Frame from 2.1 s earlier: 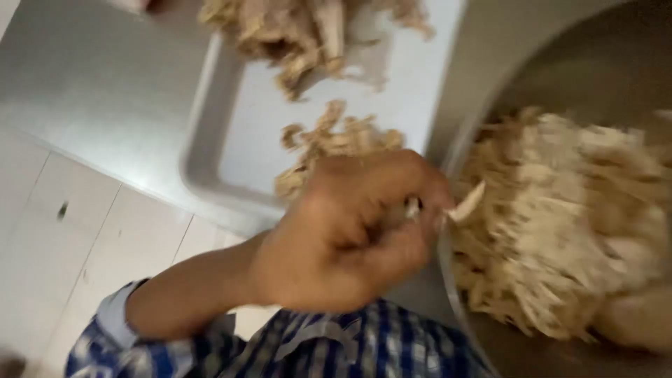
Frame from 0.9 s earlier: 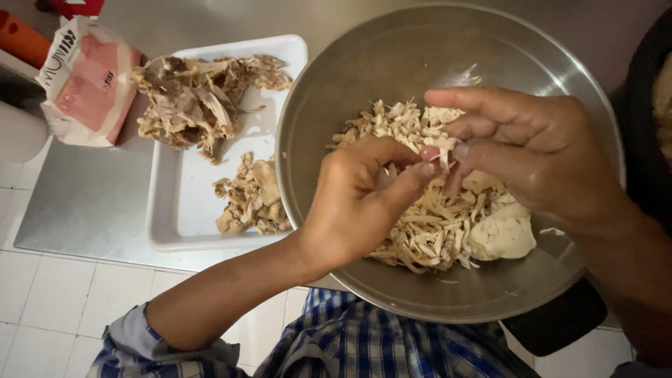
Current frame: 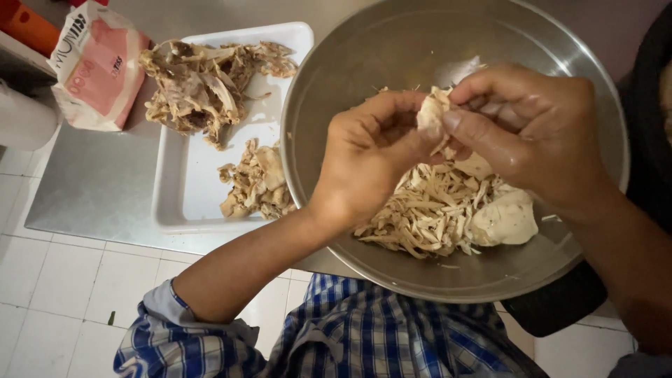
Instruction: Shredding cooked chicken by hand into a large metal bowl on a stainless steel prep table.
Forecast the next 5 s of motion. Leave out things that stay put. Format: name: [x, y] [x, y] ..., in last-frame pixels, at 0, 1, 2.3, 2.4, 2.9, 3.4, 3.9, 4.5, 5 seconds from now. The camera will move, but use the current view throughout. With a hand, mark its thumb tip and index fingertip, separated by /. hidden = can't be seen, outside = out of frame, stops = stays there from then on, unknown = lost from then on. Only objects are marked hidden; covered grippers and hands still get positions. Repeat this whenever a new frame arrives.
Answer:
small piece of cooked chicken: [435, 118] [444, 125] [448, 123] [447, 120] [439, 114] [428, 120] [444, 117] [445, 120] [420, 114]
left hand: [434, 131]/[440, 106] [441, 127]/[440, 133] [437, 130]/[437, 138] [432, 126]/[437, 136] [434, 123]/[430, 133] [428, 118]/[423, 135] [430, 117]/[425, 131] [437, 124]/[436, 128] [417, 109]/[422, 120]
right hand: [442, 116]/[449, 106] [453, 127]/[449, 131] [453, 127]/[450, 131] [461, 126]/[454, 130] [447, 128]/[452, 133] [494, 93]/[482, 101] [471, 111]/[466, 112] [451, 119]/[449, 126] [496, 87]/[490, 90]

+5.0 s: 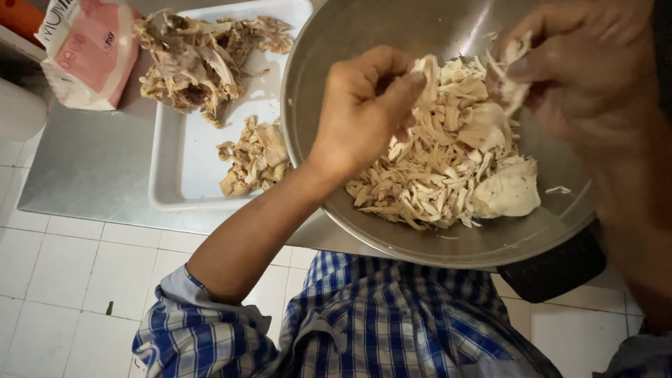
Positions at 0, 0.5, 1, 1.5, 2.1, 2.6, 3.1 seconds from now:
small piece of cooked chicken: [425, 82] [459, 89] [453, 80] [467, 98] [460, 91] [464, 80] [464, 92]
left hand: [422, 77]/[427, 89] [455, 103]/[442, 107] [450, 90]/[441, 100] [451, 94]/[445, 112] [449, 92]/[441, 109] [456, 92]/[452, 102] [452, 97]/[448, 115]
right hand: [502, 56]/[495, 58] [472, 90]/[464, 89] [450, 94]/[465, 100] [489, 89]/[482, 100] [466, 96]/[472, 107] [474, 78]/[476, 82] [472, 85]/[466, 95]

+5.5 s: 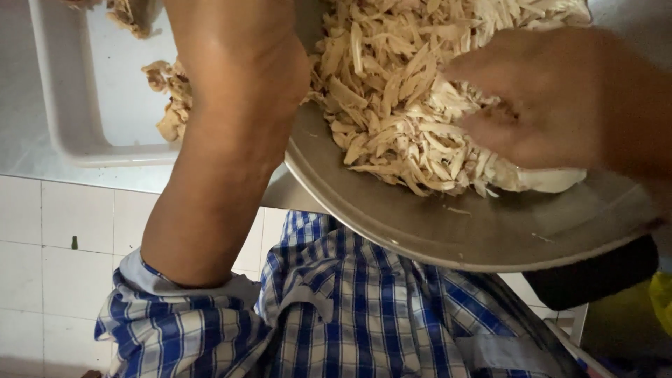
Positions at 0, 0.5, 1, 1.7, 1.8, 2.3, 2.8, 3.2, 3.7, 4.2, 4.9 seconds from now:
right hand: [465, 134]/[460, 96] [485, 88]/[490, 52] [380, 101]/[387, 83] [398, 8]/[394, 13] [408, 5]/[397, 5] [383, 40]/[377, 35] outside outside outside outside outside

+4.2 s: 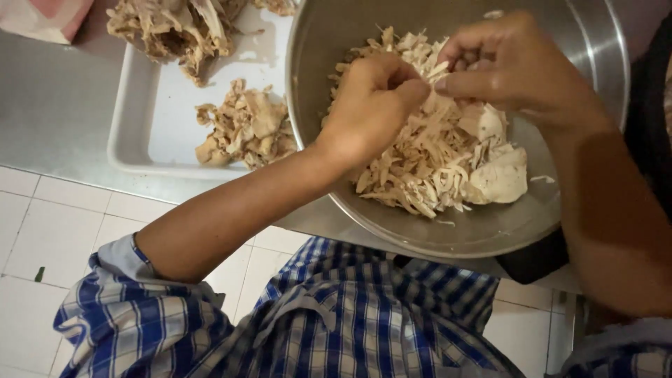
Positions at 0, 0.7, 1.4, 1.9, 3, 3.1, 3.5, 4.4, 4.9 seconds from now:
tapered strip of cooked chicken: [436, 76] [431, 48] [428, 41] hidden hidden hidden hidden hidden hidden
large chunk of chicken breast: [483, 122] [483, 122] [483, 122] [483, 122] [489, 100] [491, 96] [461, 59] [470, 44] [496, 54]
left hand: [424, 89]/[421, 100] [445, 74]/[422, 78] [441, 47]/[411, 72] [420, 71]/[392, 101] [441, 96]/[429, 111] [438, 97]/[429, 109] [453, 73]/[428, 47] [451, 52]/[431, 39] [468, 60]/[440, 68]
right hand: [439, 90]/[440, 84] [438, 61]/[438, 32] [435, 73]/[438, 77] [479, 111]/[498, 96] [493, 87]/[501, 82] [498, 79]/[503, 82] [491, 51]/[497, 28] [464, 76]/[456, 52] [451, 101]/[449, 100]

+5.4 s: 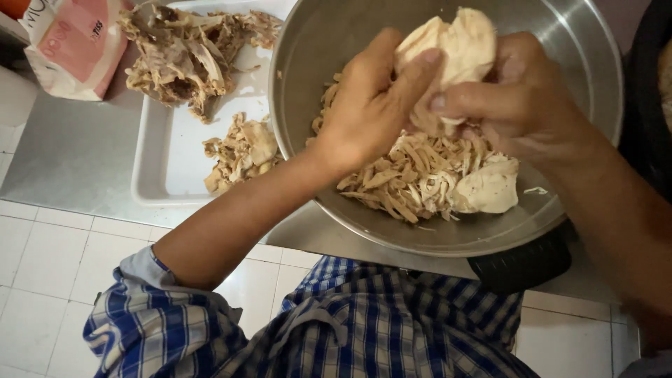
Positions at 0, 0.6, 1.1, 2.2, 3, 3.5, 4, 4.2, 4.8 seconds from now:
large chunk of chicken breast: [452, 61] [435, 97] [454, 84] [561, 30] [450, 73] [453, 59] [437, 72] [457, 64] [436, 80]
left hand: [431, 61]/[421, 75] [406, 25]/[393, 89] [414, 23]/[416, 72] [377, 41]/[376, 34] [458, 92]/[461, 94] [443, 81]/[446, 104] [424, 86]/[410, 123] [417, 102]/[403, 139] [430, 96]/[431, 95]
right hand: [442, 102]/[440, 107] [419, 130]/[420, 132] [430, 113]/[440, 116] [546, 69]/[535, 51] [474, 32]/[460, 43] [441, 71]/[457, 66] [450, 71]/[465, 65] [471, 56]/[479, 57] [427, 105]/[439, 82]

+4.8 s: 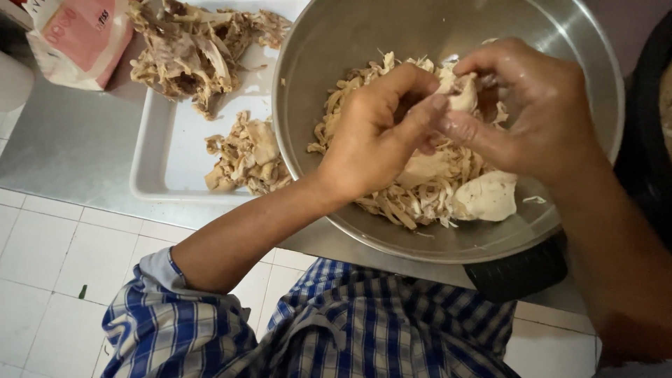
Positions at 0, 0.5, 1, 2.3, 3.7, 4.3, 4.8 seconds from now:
large chunk of chicken breast: [459, 90] [459, 106] [444, 83] [465, 93] [450, 107] [452, 102] [462, 89]
left hand: [441, 104]/[442, 104] [431, 93]/[437, 106] [438, 100]/[428, 118] [443, 118]/[437, 135] [451, 123]/[431, 147] [450, 117]/[433, 128] [438, 94]/[454, 104]
right hand: [437, 114]/[450, 92] [439, 140]/[450, 116] [453, 111]/[452, 126] [479, 96]/[477, 97] [463, 115]/[454, 103] [471, 90]/[466, 87] [465, 83]/[471, 76]

